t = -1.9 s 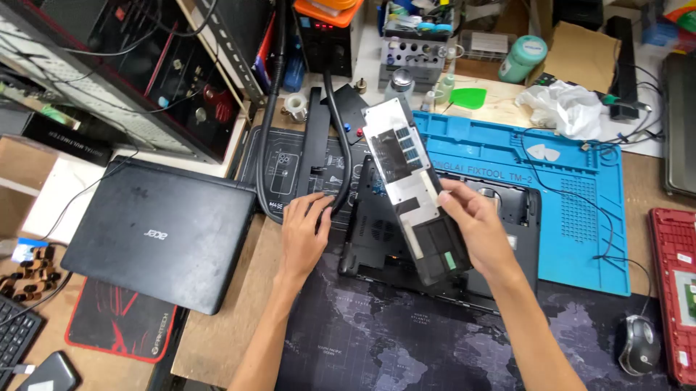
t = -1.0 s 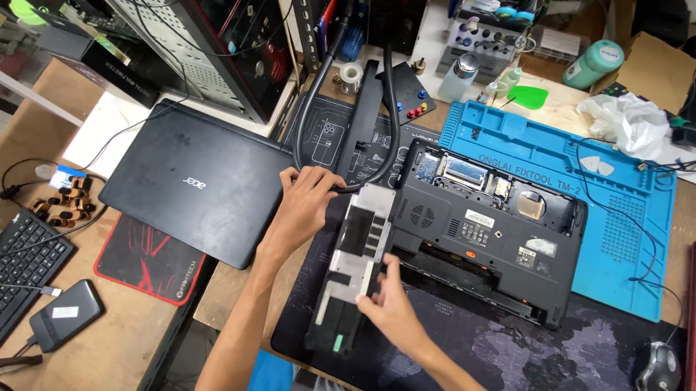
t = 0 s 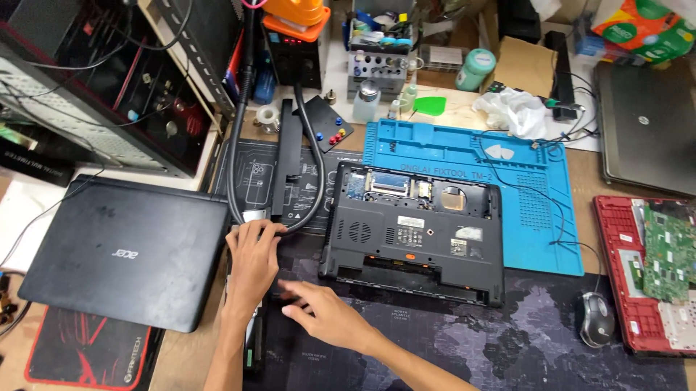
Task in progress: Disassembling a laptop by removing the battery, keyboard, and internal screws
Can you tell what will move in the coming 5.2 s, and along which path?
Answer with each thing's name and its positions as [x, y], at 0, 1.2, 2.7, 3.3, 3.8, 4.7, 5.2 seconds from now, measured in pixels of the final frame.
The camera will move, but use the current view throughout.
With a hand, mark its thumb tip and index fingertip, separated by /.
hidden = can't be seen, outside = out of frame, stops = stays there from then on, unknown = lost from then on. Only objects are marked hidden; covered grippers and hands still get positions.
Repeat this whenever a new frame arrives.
black and silver laptop access cover: [246, 299] [227, 293] [233, 276] [234, 277] [237, 273] [243, 274] [243, 274]
left hand: [273, 239]/[285, 231] [277, 238]/[286, 232] [259, 260]/[246, 233] [265, 258]/[255, 237] [268, 255]/[265, 238] [354, 250]/[335, 224] [361, 235]/[341, 211]
right hand: [285, 309]/[279, 282] [247, 323]/[254, 303] [277, 247]/[262, 231] [285, 217]/[279, 204] [292, 226]/[286, 198] [483, 267]/[501, 242] [482, 256]/[507, 233]

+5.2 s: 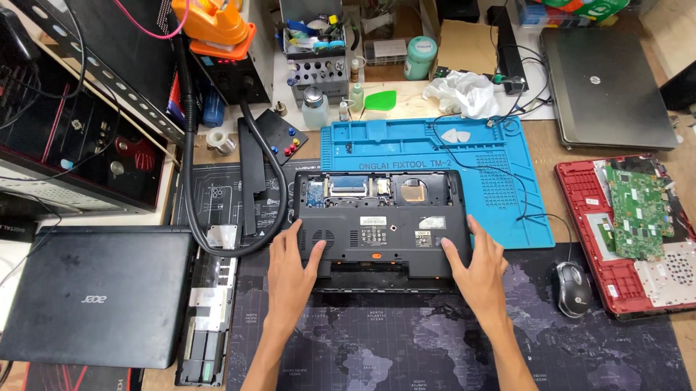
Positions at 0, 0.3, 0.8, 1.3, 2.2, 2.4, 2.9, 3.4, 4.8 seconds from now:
black Acer laptop with gray palm rest: [378, 230] [379, 232] [377, 230] [379, 233] [406, 175] [408, 176] [409, 173] [405, 180] [391, 232]
left hand: [320, 243]/[299, 222] [324, 214]/[299, 199] [303, 196]/[286, 197] [296, 200]/[301, 208] [287, 169]/[294, 153] [288, 171]/[295, 157] [291, 127]/[297, 135] [295, 146]/[290, 129] [290, 310]/[292, 277]
right hand: [446, 244]/[468, 217] [446, 219]/[466, 213] [445, 213]/[465, 211] [447, 209]/[460, 205] [503, 191]/[518, 171] [498, 193]/[516, 171] [502, 141]/[505, 146] [491, 152]/[492, 163] [486, 143]/[455, 133]

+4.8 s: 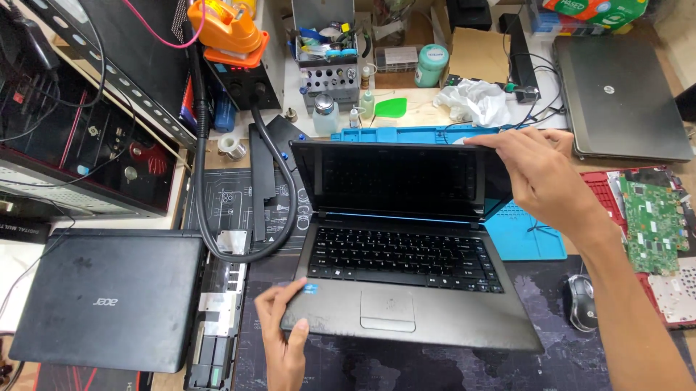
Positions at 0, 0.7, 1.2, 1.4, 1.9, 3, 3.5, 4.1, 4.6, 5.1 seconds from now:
black Acer laptop with gray palm rest: [402, 241] [396, 257] [400, 231] [401, 234] [400, 239] [408, 243] [410, 244] [410, 241] [400, 235] [403, 238]
thin metal pry tool: hidden hidden hidden hidden hidden [367, 105] [349, 84] [342, 82] [461, 244] [407, 285]
left hand: [301, 317]/[302, 284] [314, 323]/[311, 298] [331, 288]/[324, 274] [328, 276]/[321, 267] [281, 221]/[294, 208] [295, 178]/[322, 171] [295, 176]/[322, 170] [297, 176]/[322, 171] [304, 211]/[315, 184] [306, 206]/[320, 190]
right hand: [501, 155]/[469, 143] [463, 196]/[468, 189] [474, 179]/[476, 171] [466, 181]/[472, 173] [472, 221]/[469, 216] [367, 109]/[368, 101] [349, 89]/[348, 81] [352, 86]/[355, 86] [371, 281]/[367, 275] [422, 282]/[404, 274]

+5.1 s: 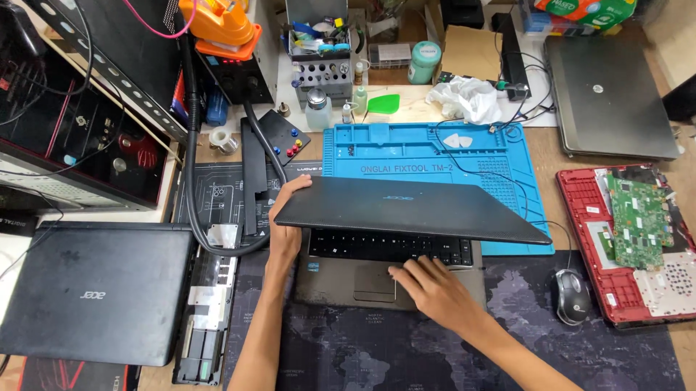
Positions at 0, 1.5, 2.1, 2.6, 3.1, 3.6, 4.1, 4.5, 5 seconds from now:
black Acer laptop with gray palm rest: [394, 234] [390, 214] stops
thin metal pry tool: [398, 280] [482, 241] [482, 247] [484, 232] [496, 254] [510, 224] [498, 216] [473, 251] [486, 216]
left hand: [297, 199]/[311, 184] [294, 138]/[304, 120] [290, 137]/[299, 118] [310, 163]/[284, 142] [461, 273]/[464, 270] [458, 232]/[460, 223] [463, 249]/[459, 219] [452, 239]/[456, 220] [436, 242]/[454, 222]
right hand: [413, 277]/[395, 269] [480, 240]/[482, 238] [470, 240]/[476, 243] [497, 225]/[480, 237] [539, 236]/[488, 232] [488, 225]/[481, 225] [485, 211]/[479, 212] [466, 235]/[463, 237] [476, 212]/[473, 214]

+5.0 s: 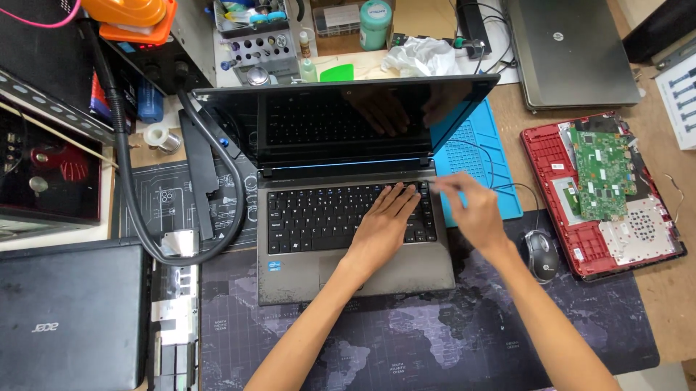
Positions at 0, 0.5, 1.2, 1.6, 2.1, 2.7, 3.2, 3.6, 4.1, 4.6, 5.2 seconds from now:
thin metal pry tool: [448, 188] [476, 168] [407, 213] [390, 229] [407, 163] [413, 172] [377, 192] [357, 231] [374, 153] [366, 176] [338, 184]
left hand: [402, 219]/[418, 197] [364, 222]/[374, 204] [364, 212]/[364, 192] [364, 212]/[364, 193] [360, 211]/[362, 193] [307, 205]/[312, 190] [317, 204]/[317, 189] [315, 204]/[316, 189] [289, 202]/[293, 186] [268, 201]/[277, 186] [263, 202]/[274, 188]
right hand: [437, 185]/[435, 187] [458, 167]/[459, 168] [400, 202]/[391, 203] [391, 210]/[388, 217] [393, 172]/[392, 170] [391, 174]/[393, 172] [359, 193]/[360, 190] [354, 215]/[350, 215] [357, 167]/[359, 163] [341, 181]/[341, 179] [322, 188]/[320, 184]

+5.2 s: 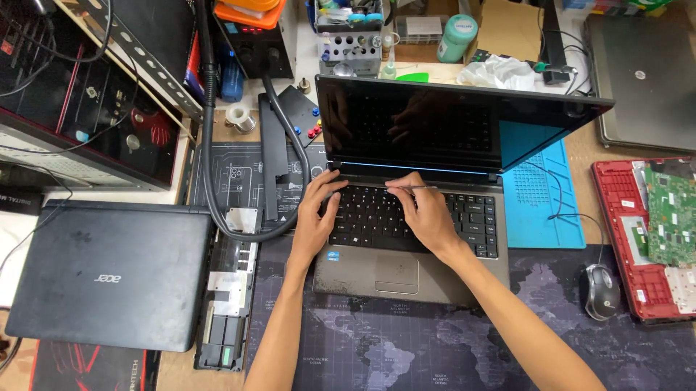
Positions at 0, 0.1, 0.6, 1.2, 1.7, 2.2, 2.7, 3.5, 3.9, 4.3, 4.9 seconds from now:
thin metal pry tool: [411, 187] [397, 200] [380, 232] [419, 169] [368, 180] [344, 230] [365, 157] [367, 187] [361, 191] [327, 178] [292, 169]
left hand: [337, 193]/[349, 182] [338, 194]/[349, 182] [336, 191]/[348, 181] [323, 190]/[334, 173] [319, 192]/[327, 168] [313, 196]/[321, 166] [311, 197]/[322, 167] [312, 197]/[323, 166] [312, 197]/[323, 167] [310, 197]/[318, 165] [298, 199]/[317, 210]
right hand: [395, 188]/[392, 185] [389, 199]/[386, 196] [388, 219]/[374, 218] [397, 173]/[398, 172] [354, 182]/[353, 180] [346, 213]/[338, 210] [349, 170]/[349, 164] [349, 193]/[349, 189] [343, 195]/[343, 193] [324, 187]/[324, 182] [303, 185]/[303, 178]

